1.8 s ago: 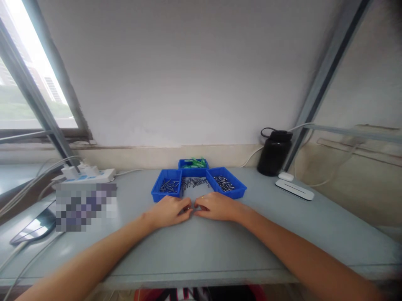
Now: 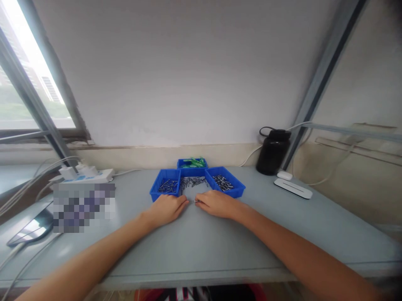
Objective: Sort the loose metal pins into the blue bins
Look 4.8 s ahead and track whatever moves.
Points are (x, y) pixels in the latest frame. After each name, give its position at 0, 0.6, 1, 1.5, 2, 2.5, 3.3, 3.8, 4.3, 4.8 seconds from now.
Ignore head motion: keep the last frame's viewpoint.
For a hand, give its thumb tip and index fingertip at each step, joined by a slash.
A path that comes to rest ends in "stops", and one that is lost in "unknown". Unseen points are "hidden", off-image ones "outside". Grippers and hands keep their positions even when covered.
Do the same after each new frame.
left hand: (186, 202)/(181, 206) (188, 204)/(183, 207) (186, 203)/(182, 206) (187, 204)/(184, 205) (188, 205)/(183, 207) (188, 205)/(183, 208) (190, 208)/(187, 209) (191, 208)/(190, 207) (191, 208)/(189, 210) (192, 208)/(188, 210)

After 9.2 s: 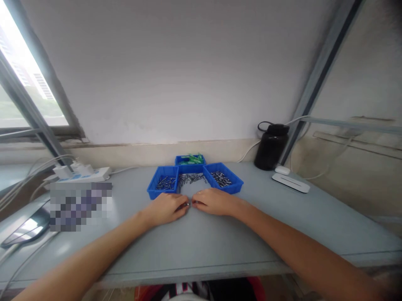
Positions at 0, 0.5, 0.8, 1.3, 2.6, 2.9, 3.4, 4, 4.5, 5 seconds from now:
right hand: (195, 205)/(197, 207) (195, 205)/(197, 207) (195, 205)/(197, 207) (196, 205)/(196, 207) (189, 209)/(193, 211) (187, 210)/(193, 211) (190, 205)/(195, 210) (194, 203)/(198, 208) stops

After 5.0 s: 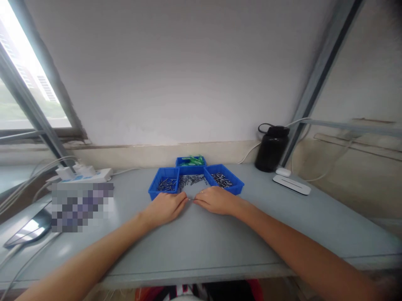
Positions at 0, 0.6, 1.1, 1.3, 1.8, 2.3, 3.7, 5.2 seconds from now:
right hand: (195, 202)/(200, 206) (196, 206)/(196, 207) (212, 179)/(215, 178) (210, 184)/(216, 185) (195, 200)/(193, 199) (194, 202)/(189, 196) (190, 196)/(192, 185) (194, 196)/(196, 196)

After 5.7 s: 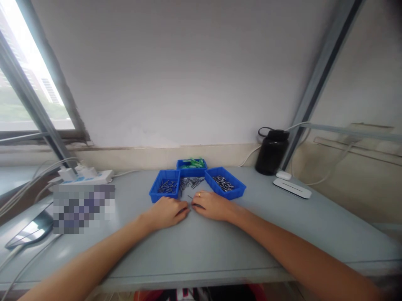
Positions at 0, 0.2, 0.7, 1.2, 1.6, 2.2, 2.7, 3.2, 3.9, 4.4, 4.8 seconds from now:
small metal pin: (190, 197) (190, 200) (190, 203) stops

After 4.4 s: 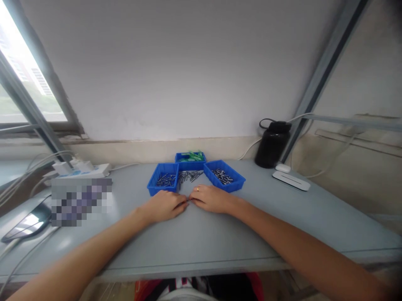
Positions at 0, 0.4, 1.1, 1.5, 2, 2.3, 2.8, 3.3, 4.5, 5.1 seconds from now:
right hand: (193, 200)/(192, 203) (193, 200)/(192, 203) (194, 201)/(192, 203) (194, 201)/(192, 203) (194, 201)/(192, 203) (192, 204)/(188, 202) (189, 203)/(185, 193) (190, 203)/(186, 193) (192, 198)/(191, 201) (192, 203)/(193, 205)

